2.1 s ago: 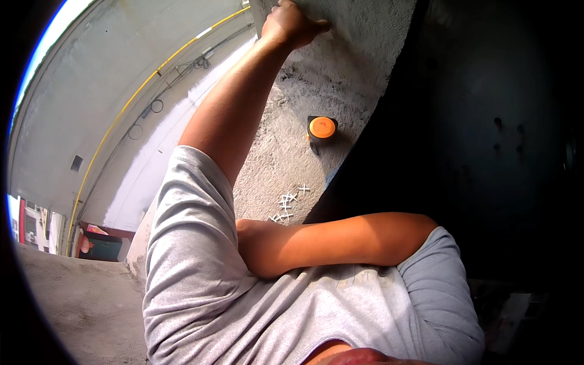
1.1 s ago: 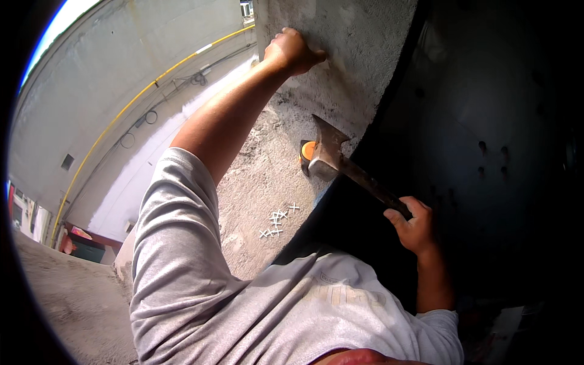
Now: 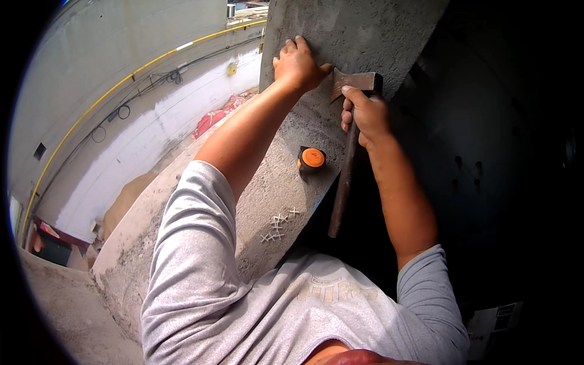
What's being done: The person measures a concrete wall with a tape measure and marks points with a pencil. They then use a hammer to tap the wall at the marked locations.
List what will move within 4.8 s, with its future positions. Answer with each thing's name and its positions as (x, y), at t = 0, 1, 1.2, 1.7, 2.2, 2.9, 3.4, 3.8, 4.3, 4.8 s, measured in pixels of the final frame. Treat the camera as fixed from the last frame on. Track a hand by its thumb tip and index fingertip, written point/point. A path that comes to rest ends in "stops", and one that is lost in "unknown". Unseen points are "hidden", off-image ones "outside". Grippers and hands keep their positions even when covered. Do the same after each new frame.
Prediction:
wooden-handled hatchet hammer: (354, 128) (337, 130) (337, 138) (331, 146) (375, 155) (334, 164) (312, 169) stops
orange and black tape measure: (312, 159) (312, 159) (312, 159) (312, 159) (312, 159) (290, 176) (330, 135) (376, 153) (394, 139) (400, 139)
left hand: (328, 67)/(294, 37) (337, 179)/(324, 179) (337, 184)/(324, 186) (337, 188)/(325, 191) (360, 211)/(343, 201) (291, 203)/(297, 175) (337, 167)/(324, 117) (298, 87)/(300, 78) (305, 69)/(303, 68) (309, 69)/(306, 70)
right hand: (346, 86)/(349, 100) (334, 88)/(338, 76) (336, 96)/(339, 81) (330, 107)/(332, 95) (365, 132)/(357, 126) (290, 160)/(282, 140) (332, 120)/(307, 122) (368, 134)/(366, 133) (378, 114)/(384, 127) (382, 118)/(383, 123)

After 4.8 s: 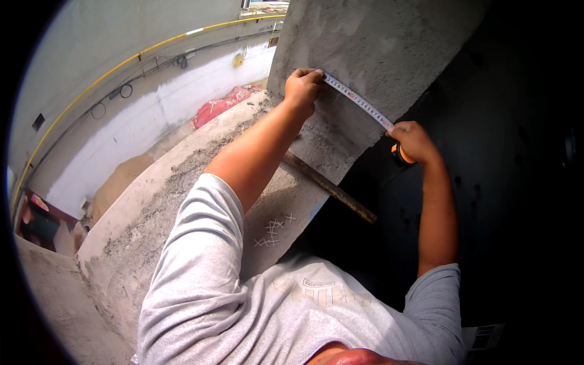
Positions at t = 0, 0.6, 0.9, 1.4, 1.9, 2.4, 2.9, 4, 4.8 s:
orange and black tape measure: (404, 154) (406, 153) (405, 153) (400, 153) (407, 174) (413, 172) (414, 166) (412, 177) (416, 178)
left hand: (321, 71)/(318, 71) (324, 71)/(321, 71) (324, 71)/(321, 72) (321, 74)/(317, 75) (338, 88)/(334, 86) (339, 89)/(336, 87) (338, 89)/(335, 87) (273, 54)/(271, 54) (280, 53)/(275, 53)
right hand: (389, 130)/(389, 136) (392, 131)/(390, 137) (392, 131)/(391, 137) (388, 133)/(386, 136) (396, 147)/(394, 153) (400, 146)/(398, 151) (402, 142)/(398, 147) (400, 153)/(401, 161) (406, 153)/(404, 163)

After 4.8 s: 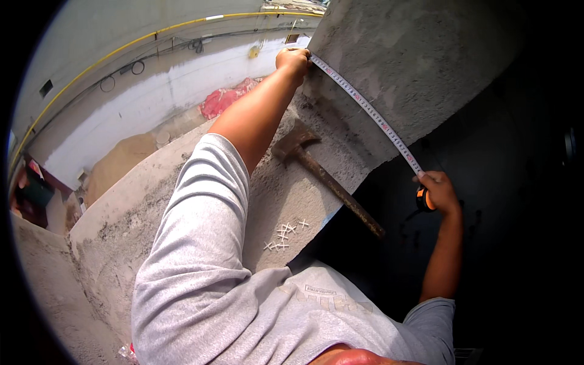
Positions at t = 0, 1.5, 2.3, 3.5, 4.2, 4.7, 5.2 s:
orange and black tape measure: (426, 199) (425, 192) (418, 183) (415, 165) (415, 166) (375, 199) (295, 219)
left hand: (309, 52)/(304, 51) (320, 47)/(315, 46) (309, 46)/(308, 43) (347, 73)/(342, 72) (370, 90)/(362, 85) (368, 87)/(363, 82) (366, 83)/(355, 80)
right hand: (420, 173)/(416, 182) (419, 166)/(420, 178) (410, 154)/(412, 168) (405, 138)/(415, 156) (405, 138)/(415, 156) (357, 177)/(368, 175) (278, 193)/(279, 178)

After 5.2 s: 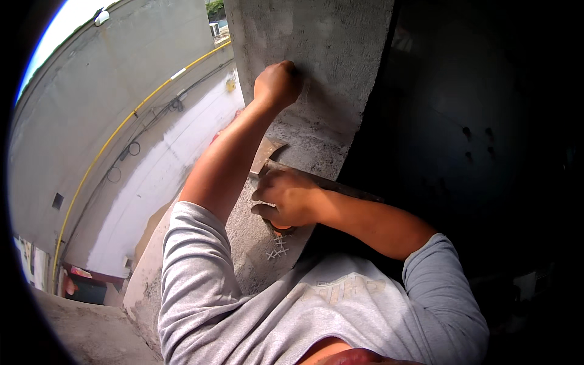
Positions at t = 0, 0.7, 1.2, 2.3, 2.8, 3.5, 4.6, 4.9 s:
wooden-handled hatchet hammer: (306, 177) (310, 171) (356, 139) (339, 131) (343, 136) stops
left hand: (299, 74)/(291, 76) (297, 75)/(291, 76) (304, 78)/(293, 79) (319, 104)/(312, 77) (321, 106)/(315, 81) (322, 110)/(316, 90) stops
right hand: (263, 208)/(261, 196) (343, 189)/(355, 184) (355, 192)/(362, 201) (331, 172)/(336, 182) (330, 176)/(336, 190) (332, 180)/(339, 193) (358, 164)/(352, 188) (358, 167)/(353, 191)

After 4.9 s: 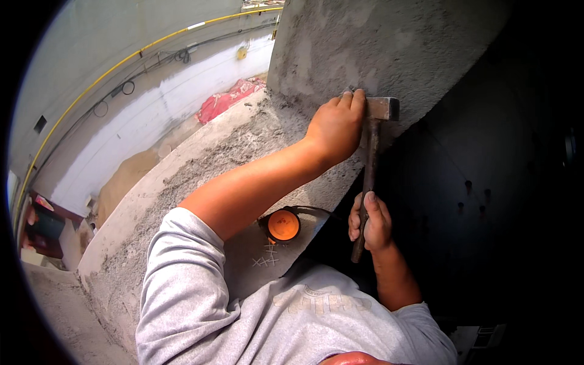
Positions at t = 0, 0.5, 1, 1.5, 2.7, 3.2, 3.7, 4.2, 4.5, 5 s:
wooden-handled hatchet hammer: (370, 157) (364, 162) (360, 170) (376, 160) (330, 169) (310, 185) stops
orange and black tape measure: (283, 225) (283, 225) (283, 225) (283, 225) (290, 222) (332, 217) (381, 239) (400, 226) (411, 223) (398, 221)
left hand: (354, 119)/(357, 92) (348, 126)/(353, 102) (344, 133)/(346, 116) (357, 119)/(361, 90) (292, 241)/(283, 200) (331, 242)/(345, 198) (355, 235)/(388, 206) (384, 224)/(375, 199) (404, 217)/(385, 213) (382, 226)/(383, 209)
right hand: (374, 191)/(358, 213) (367, 195)/(353, 216) (363, 198)/(350, 218) (378, 189)/(362, 210) (346, 211)/(354, 208) (355, 208)/(349, 189) (392, 232)/(367, 208) (379, 243)/(413, 217) (423, 223)/(428, 182) (418, 189)/(397, 171)

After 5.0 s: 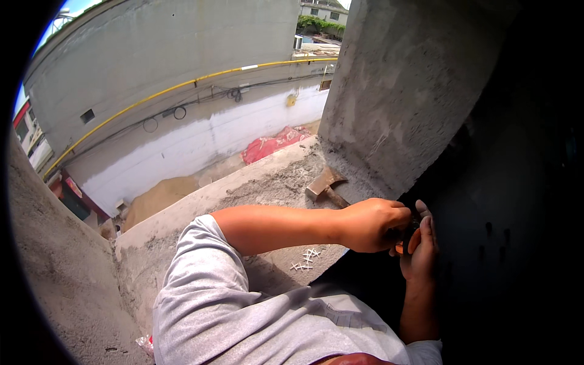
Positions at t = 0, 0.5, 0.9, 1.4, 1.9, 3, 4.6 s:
orange and black tape measure: (412, 237) (481, 199) (536, 126) (486, 186) hidden (525, 148) hidden
left hand: (399, 242)/(400, 227) (378, 73)/(372, 73) (362, 6)/outside (369, 30)/(365, 3) (376, 194)/(374, 180) (436, 97)/(430, 42) unknown
right hand: (431, 216)/(415, 204) (477, 189)/(475, 185) (531, 109)/(534, 121) (479, 160)/(482, 170) (366, 202)/(399, 160) (521, 133)/(521, 142) (544, 281)/(547, 273)

